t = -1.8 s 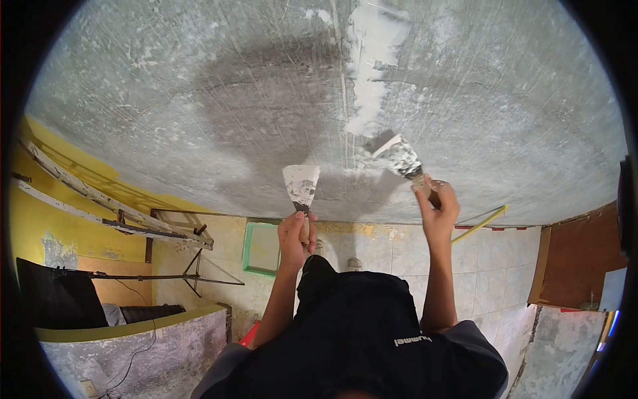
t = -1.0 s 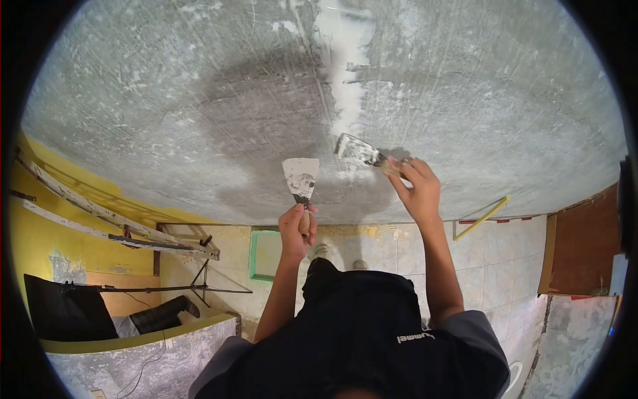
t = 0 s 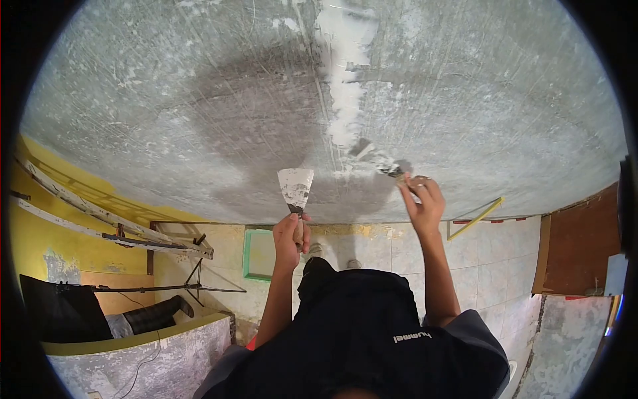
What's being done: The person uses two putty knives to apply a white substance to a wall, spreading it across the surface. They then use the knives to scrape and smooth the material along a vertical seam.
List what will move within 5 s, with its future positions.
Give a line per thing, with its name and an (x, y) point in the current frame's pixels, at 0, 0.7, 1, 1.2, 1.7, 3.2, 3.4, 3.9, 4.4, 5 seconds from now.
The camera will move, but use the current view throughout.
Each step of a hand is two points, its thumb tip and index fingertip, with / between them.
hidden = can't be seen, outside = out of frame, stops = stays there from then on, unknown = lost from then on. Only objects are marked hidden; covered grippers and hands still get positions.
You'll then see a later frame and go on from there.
putty knife with wooden handle: (296, 201) (298, 199) (303, 202) (301, 206) (302, 208) (305, 197) (308, 198) (312, 201) (313, 203) (319, 206)
putty knife with wooden handle: (392, 170) (376, 165) (385, 158) (392, 171) (409, 183) (396, 171) (367, 169) (372, 172) (374, 179) (379, 204)
left hand: (292, 213)/(308, 219) (292, 211)/(309, 218) (297, 215)/(314, 221) (296, 218)/(313, 224) (298, 219)/(314, 225) (300, 208)/(314, 216) (304, 209)/(318, 217) (308, 211)/(322, 219) (309, 213)/(322, 220) (314, 214)/(324, 225)
right hand: (401, 184)/(406, 176) (387, 180)/(395, 170) (394, 171)/(400, 164) (398, 185)/(404, 177) (412, 199)/(420, 192) (405, 182)/(410, 178) (386, 183)/(391, 180) (389, 185)/(393, 180) (388, 189)/(393, 187) (389, 215)/(394, 203)

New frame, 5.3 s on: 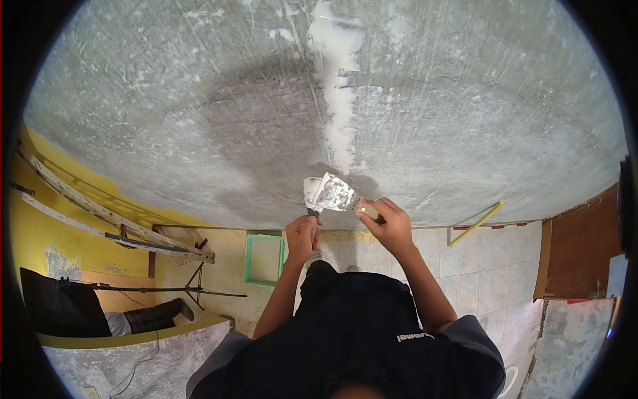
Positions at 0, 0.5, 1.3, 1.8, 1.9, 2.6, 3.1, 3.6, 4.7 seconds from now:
putty knife with wooden handle: (313, 207) (310, 203) (300, 230) (307, 257) (310, 262) (329, 245) (314, 232) (304, 236) (307, 243)
putty knife with wooden handle: (353, 202) (374, 161) (401, 189) (416, 206) (417, 217) (363, 229) (366, 189) (376, 193) (369, 180)
left hand: (312, 216)/(319, 226) (305, 212)/(318, 220) (299, 238)/(312, 244) (305, 267)/(318, 272) (309, 271)/(322, 276) (327, 255)/(338, 260) (313, 240)/(326, 242) (305, 244)/(318, 246) (307, 253)/(320, 255)
right hand: (363, 215)/(367, 201) (385, 174)/(388, 167) (406, 198)/(410, 191) (416, 217)/(423, 208) (417, 230)/(423, 222) (373, 236)/(374, 231) (375, 196)/(380, 188) (385, 197)/(391, 192) (381, 187)/(392, 184)

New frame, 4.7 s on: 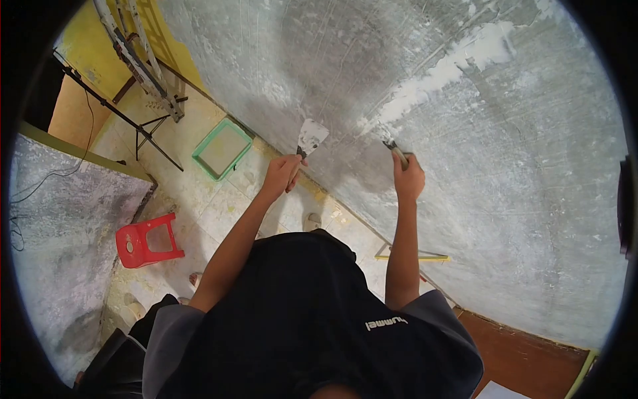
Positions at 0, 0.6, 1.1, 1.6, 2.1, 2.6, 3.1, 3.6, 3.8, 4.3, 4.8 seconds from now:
putty knife with wooden handle: (304, 149) (310, 155) (311, 154) (312, 155) (315, 155) (315, 156) (310, 166) (298, 168) (299, 173) (299, 175) (306, 175)
putty knife with wooden handle: (392, 146) (405, 172) (397, 165) (367, 152) (359, 172) (354, 179) (346, 170) (355, 178) (356, 176) (356, 182) (340, 188)
left hand: (297, 157)/(305, 168) (301, 160)/(308, 172) (304, 161)/(311, 172) (307, 162)/(314, 173) (309, 162)/(318, 174) (307, 163)/(313, 174) (303, 172)/(303, 181) (290, 173)/(300, 186) (288, 178)/(299, 191) (290, 181)/(298, 194) (296, 181)/(304, 198)
right hand: (397, 158)/(405, 164) (405, 181)/(413, 189) (398, 173)/(407, 181) (373, 171)/(383, 166) (362, 189)/(371, 174) (359, 196)/(368, 180) (347, 190)/(356, 172) (352, 191)/(357, 189) (356, 188)/(361, 182) (359, 193)/(360, 188) (343, 202)/(347, 195)

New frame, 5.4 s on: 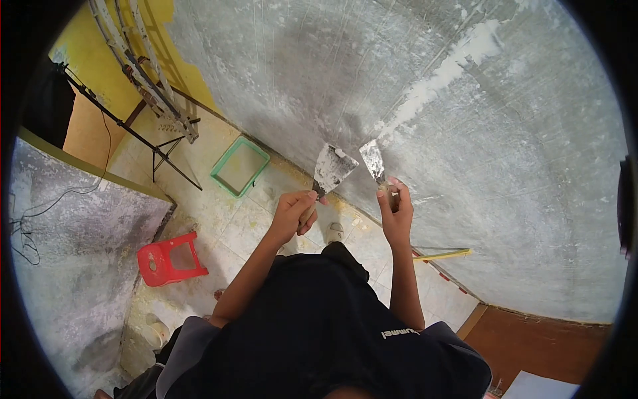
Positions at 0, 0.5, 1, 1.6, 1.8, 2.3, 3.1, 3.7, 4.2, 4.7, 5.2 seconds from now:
putty knife with wooden handle: (323, 183) (317, 189) (317, 182) (321, 188) (326, 182) (334, 183) (349, 178) (350, 179) (359, 185) (344, 177) (339, 181)
putty knife with wooden handle: (379, 175) (366, 182) (349, 193) (386, 188) (365, 185) (389, 172) (402, 165) (409, 178) (381, 184) (381, 164) (392, 154)
left hand: (311, 191)/(324, 203) (306, 197)/(317, 210) (308, 189)/(319, 203) (311, 196)/(320, 207) (319, 190)/(326, 200) (328, 188)/(337, 195) (344, 183)/(352, 188) (345, 184)/(353, 190) (352, 187)/(352, 198) (338, 182)/(342, 194) (331, 184)/(337, 195)
right hand: (381, 192)/(387, 183) (361, 202)/(371, 189) (353, 211)/(363, 197) (385, 207)/(393, 191) (378, 206)/(376, 188) (394, 186)/(390, 172) (406, 175)/(400, 166) (412, 189)/(407, 179) (386, 197)/(383, 184) (387, 175)/(382, 164) (398, 167)/(391, 158)

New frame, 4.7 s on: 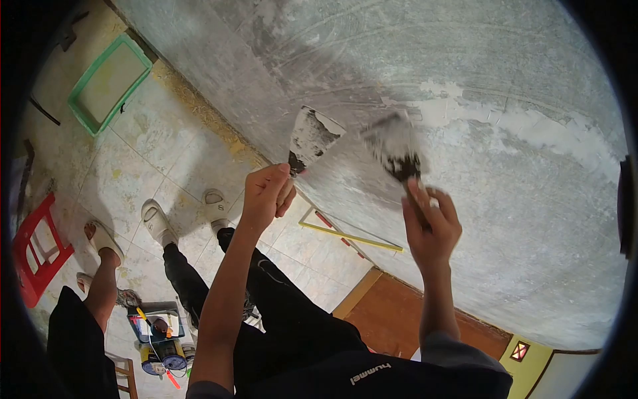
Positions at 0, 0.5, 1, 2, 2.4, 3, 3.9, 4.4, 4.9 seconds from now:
putty knife with wooden handle: (300, 158) (288, 165) (282, 175) (289, 174) (275, 161) (259, 188) (269, 242) (358, 395) hidden
putty knife with wooden handle: (407, 172) (426, 153) (423, 187) (356, 191) (405, 152) (412, 175) (398, 220) (424, 317) (591, 283)
left hand: (284, 166)/(286, 195) (267, 168)/(276, 196) (266, 180)/(277, 204) (275, 180)/(274, 208) (260, 166)/(262, 200) (243, 193)/(264, 201) (253, 258)/(278, 265) (376, 386)/(355, 376) outside
right hand: (410, 198)/(415, 177) (425, 181)/(427, 164) (419, 209)/(422, 193) (366, 217)/(369, 195) (406, 179)/(407, 163) (410, 196)/(412, 181) (393, 246)/(408, 228) (411, 352)/(407, 313) (572, 315)/(573, 291)

